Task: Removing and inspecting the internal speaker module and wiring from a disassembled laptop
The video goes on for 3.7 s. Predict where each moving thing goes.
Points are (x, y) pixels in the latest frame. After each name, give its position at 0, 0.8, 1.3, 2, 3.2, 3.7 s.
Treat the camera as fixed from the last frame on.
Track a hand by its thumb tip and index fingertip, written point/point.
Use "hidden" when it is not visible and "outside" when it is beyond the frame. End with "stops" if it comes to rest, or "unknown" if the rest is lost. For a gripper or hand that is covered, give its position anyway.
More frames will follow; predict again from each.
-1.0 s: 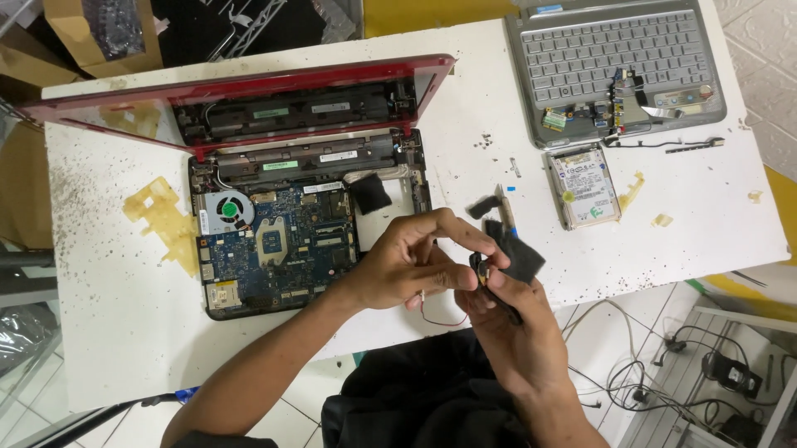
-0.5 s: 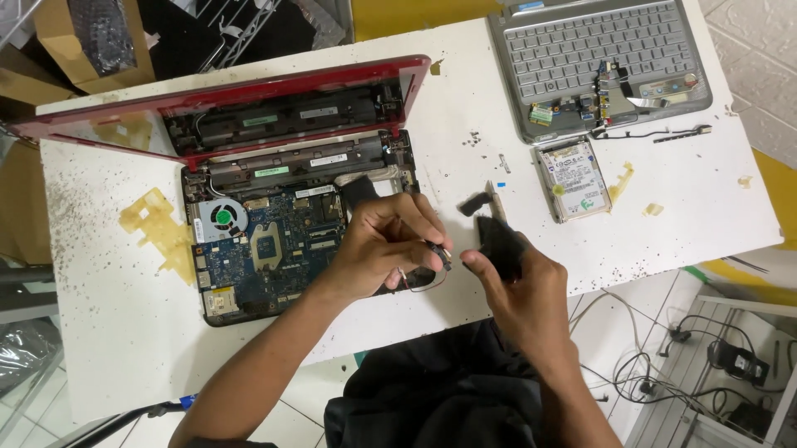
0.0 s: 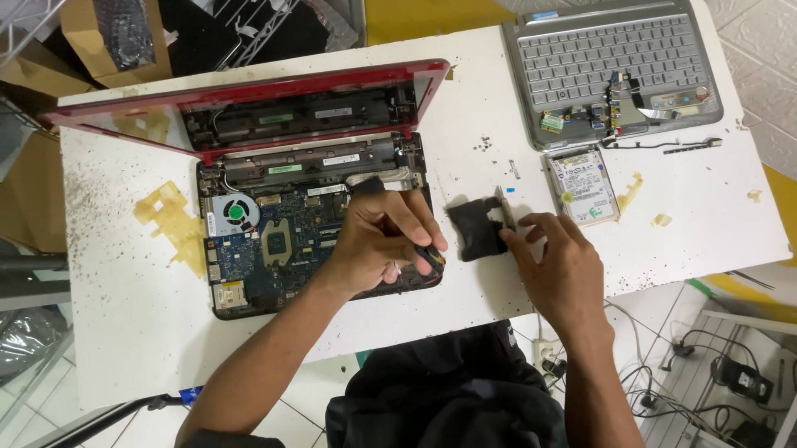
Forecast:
small black speaker module with wires: (431, 258) (418, 290) (408, 295) (406, 300) (411, 311) (415, 311)
blue-handled craft knife: (508, 215) (588, 277) (508, 317) (475, 310) (483, 312) (510, 349)
left hand: (430, 253)/(423, 244) (404, 288)/(392, 283) (396, 292)/(383, 288) (387, 297)/(389, 293) (395, 302)/(395, 303) (398, 298)/(397, 303)
right hand: (508, 233)/(524, 226) (625, 310)/(600, 286) (517, 354)/(515, 320) (467, 338)/(475, 322) (473, 332)/(470, 322) (546, 381)/(496, 345)

